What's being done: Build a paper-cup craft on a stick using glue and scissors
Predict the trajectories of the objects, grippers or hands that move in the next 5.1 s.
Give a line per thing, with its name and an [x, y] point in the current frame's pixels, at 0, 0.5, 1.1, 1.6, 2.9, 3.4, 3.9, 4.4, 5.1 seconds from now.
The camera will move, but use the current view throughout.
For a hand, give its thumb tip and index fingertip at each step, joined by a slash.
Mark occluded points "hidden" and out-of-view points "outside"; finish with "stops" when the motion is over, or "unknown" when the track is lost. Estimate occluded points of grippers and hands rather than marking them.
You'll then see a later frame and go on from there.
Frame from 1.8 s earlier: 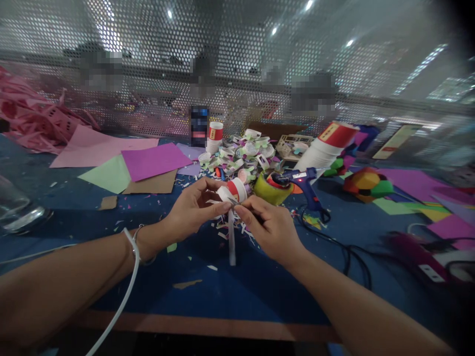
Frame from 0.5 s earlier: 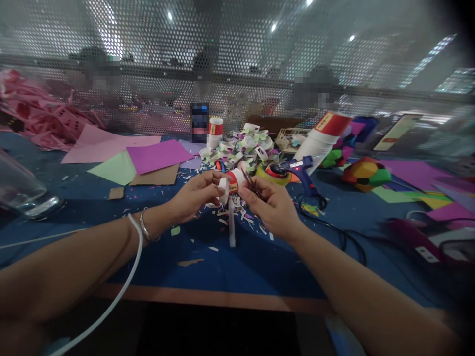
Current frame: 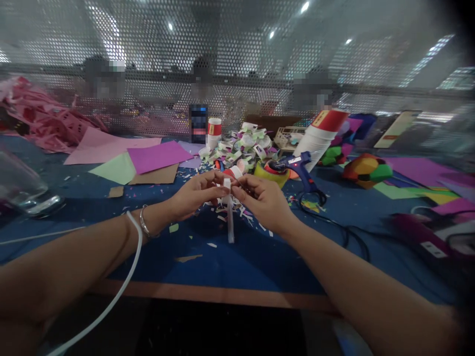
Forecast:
white paper cup bottom: [226, 183] [227, 190] [220, 197] [214, 194] [217, 197] [191, 167] [194, 174] [200, 189] [208, 197]
white paper cup bottom: [229, 187] [233, 198] [225, 205] [218, 196] [222, 201] [211, 196] [210, 197] [213, 187] [212, 199]
small metal scissors: [242, 184] [246, 180] [243, 180] [242, 183] [238, 184] [231, 190] [223, 198] [231, 191] [226, 203]
left hand: [230, 191]/[230, 186] [228, 184]/[234, 187] [229, 199]/[236, 196] [222, 185]/[227, 184] [226, 187]/[231, 188] [193, 159]/[195, 158] [196, 162]/[198, 159] [206, 175]/[207, 181] [217, 189]/[213, 192]
right hand: [230, 188]/[231, 191] [235, 185]/[240, 193] [232, 188]/[237, 193] [236, 186]/[243, 196] [225, 189]/[233, 192] [223, 195]/[225, 195] [219, 205]/[215, 202] [219, 195]/[222, 195] [219, 209]/[217, 207]

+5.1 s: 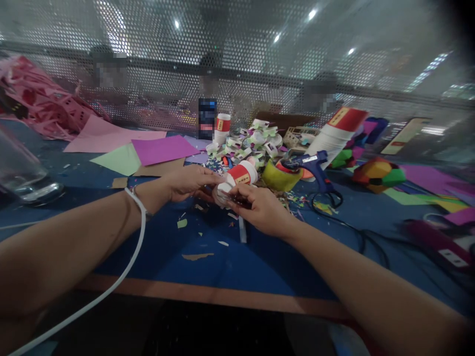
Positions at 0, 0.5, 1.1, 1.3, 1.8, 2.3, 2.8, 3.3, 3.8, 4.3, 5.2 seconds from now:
white paper cup bottom: [220, 192] [234, 183] [239, 180] [240, 179] [239, 182] [235, 185] [234, 184] [237, 184] [240, 187] [233, 181] [238, 181]
white paper cup bottom: [225, 195] [237, 188] [241, 185] [242, 184] [242, 185] [241, 186] [240, 186] [244, 188] [245, 191] [238, 182] [242, 183]
small metal scissors: [239, 200] [257, 181] [259, 177] [259, 177] [259, 180] [260, 182] [261, 184] [263, 184] [263, 183] [255, 184] [264, 184]
left hand: [231, 184]/[225, 188] [235, 181]/[237, 173] [241, 180]/[243, 167] [242, 178]/[244, 166] [237, 174]/[243, 161] [238, 173]/[246, 162] [238, 170]/[243, 162] [245, 190]/[251, 178] [247, 181]/[249, 182] [242, 168]/[240, 178] [242, 169]/[246, 177]
right hand: [231, 206]/[229, 203] [243, 183]/[248, 179] [250, 181]/[254, 176] [251, 183]/[254, 176] [251, 184]/[253, 175] [251, 187]/[247, 173] [250, 187]/[246, 175] [251, 188]/[247, 176] [249, 184]/[249, 176] [241, 189]/[246, 189] [246, 186]/[251, 189]

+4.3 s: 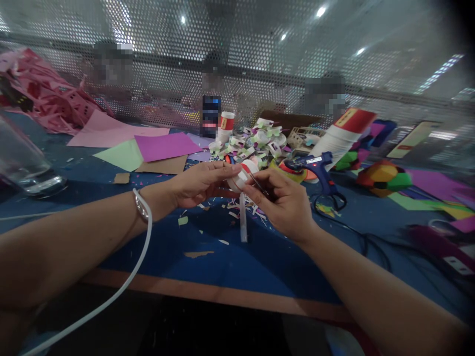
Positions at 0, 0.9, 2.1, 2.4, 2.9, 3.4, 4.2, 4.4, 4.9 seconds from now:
white paper cup bottom: [236, 180] [241, 180] [235, 187] [234, 188] [240, 181] [242, 188] [236, 174] [236, 175] [237, 171]
white paper cup bottom: [240, 181] [245, 182] [240, 187] [238, 188] [244, 184] [245, 192] [241, 178] [241, 179] [247, 177]
small metal scissors: [258, 184] [268, 184] [255, 187] [253, 188] [262, 181] [262, 177] [256, 185] [257, 190] [271, 180]
left hand: [245, 166]/[242, 177] [245, 168]/[249, 176] [247, 174]/[248, 184] [245, 175]/[247, 177] [251, 192]/[258, 182] [250, 180]/[253, 184] [239, 180]/[253, 162] [238, 181]/[254, 162] [238, 180]/[251, 158]
right hand: [243, 188]/[248, 188] [249, 185]/[254, 188] [241, 191]/[249, 192] [240, 192]/[246, 191] [246, 185]/[250, 186] [248, 183]/[250, 184] [241, 195]/[251, 184] [245, 194]/[253, 186] [257, 179]/[261, 174]

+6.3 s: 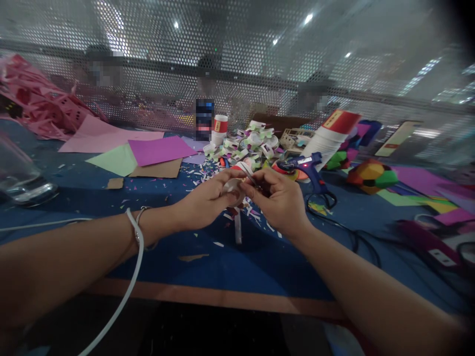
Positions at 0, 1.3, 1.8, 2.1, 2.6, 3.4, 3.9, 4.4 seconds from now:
white paper cup bottom: [232, 187] [226, 180] [226, 184] [226, 185] [219, 172] [226, 174] stops
white paper cup bottom: [235, 191] [231, 181] [230, 189] [230, 190] [223, 174] [234, 173] stops
small metal scissors: [254, 182] [248, 176] [242, 180] [241, 180] [244, 180] [248, 177] [249, 179] [251, 184]
left hand: [242, 194]/[248, 184] [233, 184]/[239, 164] [241, 186]/[237, 179] [244, 188]/[236, 180] [227, 173]/[228, 164] [230, 185]/[244, 168] [229, 186]/[237, 170] [231, 188]/[236, 174]
right hand: [241, 184]/[248, 189] [244, 179]/[247, 180] [239, 186]/[246, 186] [240, 187]/[246, 189] [240, 184]/[244, 188] [252, 172]/[247, 194] [250, 174]/[248, 194] [249, 179]/[248, 197]

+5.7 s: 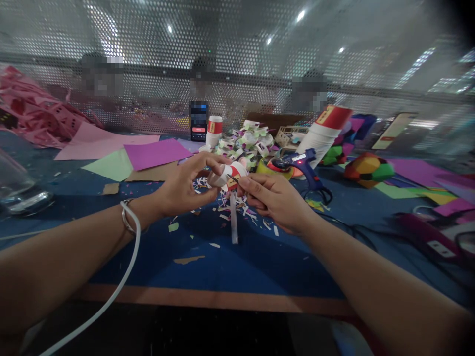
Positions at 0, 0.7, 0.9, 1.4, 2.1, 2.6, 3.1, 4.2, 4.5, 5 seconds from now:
white paper cup bottom: [216, 177] [216, 176] [216, 177] [217, 179] [213, 185] [218, 196] [218, 200] [220, 187] [220, 189] [222, 191]
white paper cup bottom: [222, 176] [223, 174] [223, 175] [223, 179] [219, 187] [221, 205] [221, 210] [223, 196] [223, 199] [225, 201]
left hand: [218, 191]/[222, 178] [217, 190]/[219, 177] [216, 192]/[220, 179] [213, 191]/[223, 184] [221, 181]/[220, 182] [226, 199]/[226, 205] [231, 203]/[227, 209] [233, 189]/[232, 189] [237, 190]/[234, 191] [238, 190]/[234, 195]
right hand: [239, 177]/[241, 198] [239, 177]/[241, 198] [238, 178]/[240, 199] [236, 183]/[243, 202] [232, 191]/[237, 190] [224, 196]/[230, 197] [230, 197]/[236, 201] [232, 194]/[237, 195] [235, 191]/[239, 198] [235, 190]/[242, 199]

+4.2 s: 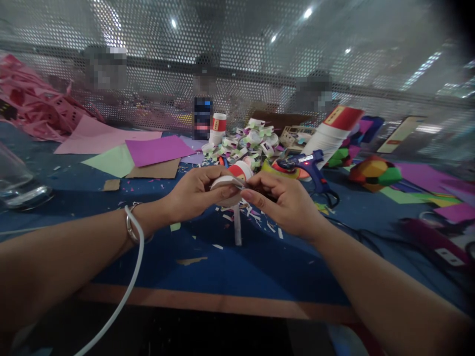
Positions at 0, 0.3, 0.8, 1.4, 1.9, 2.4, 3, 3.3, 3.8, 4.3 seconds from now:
left hand: [240, 189]/[238, 189] [244, 191]/[240, 191] [245, 190]/[240, 195] [241, 189]/[239, 196] [236, 185]/[233, 192] [238, 189]/[234, 195] [240, 194]/[236, 200] [243, 191]/[241, 198] [242, 192]/[244, 199] [239, 193]/[241, 202]
right hand: [239, 195]/[243, 195] [242, 192]/[245, 198] [242, 190]/[248, 200] [243, 189]/[249, 203] [242, 190]/[246, 201] [243, 192]/[241, 199] [245, 195]/[247, 201] stops

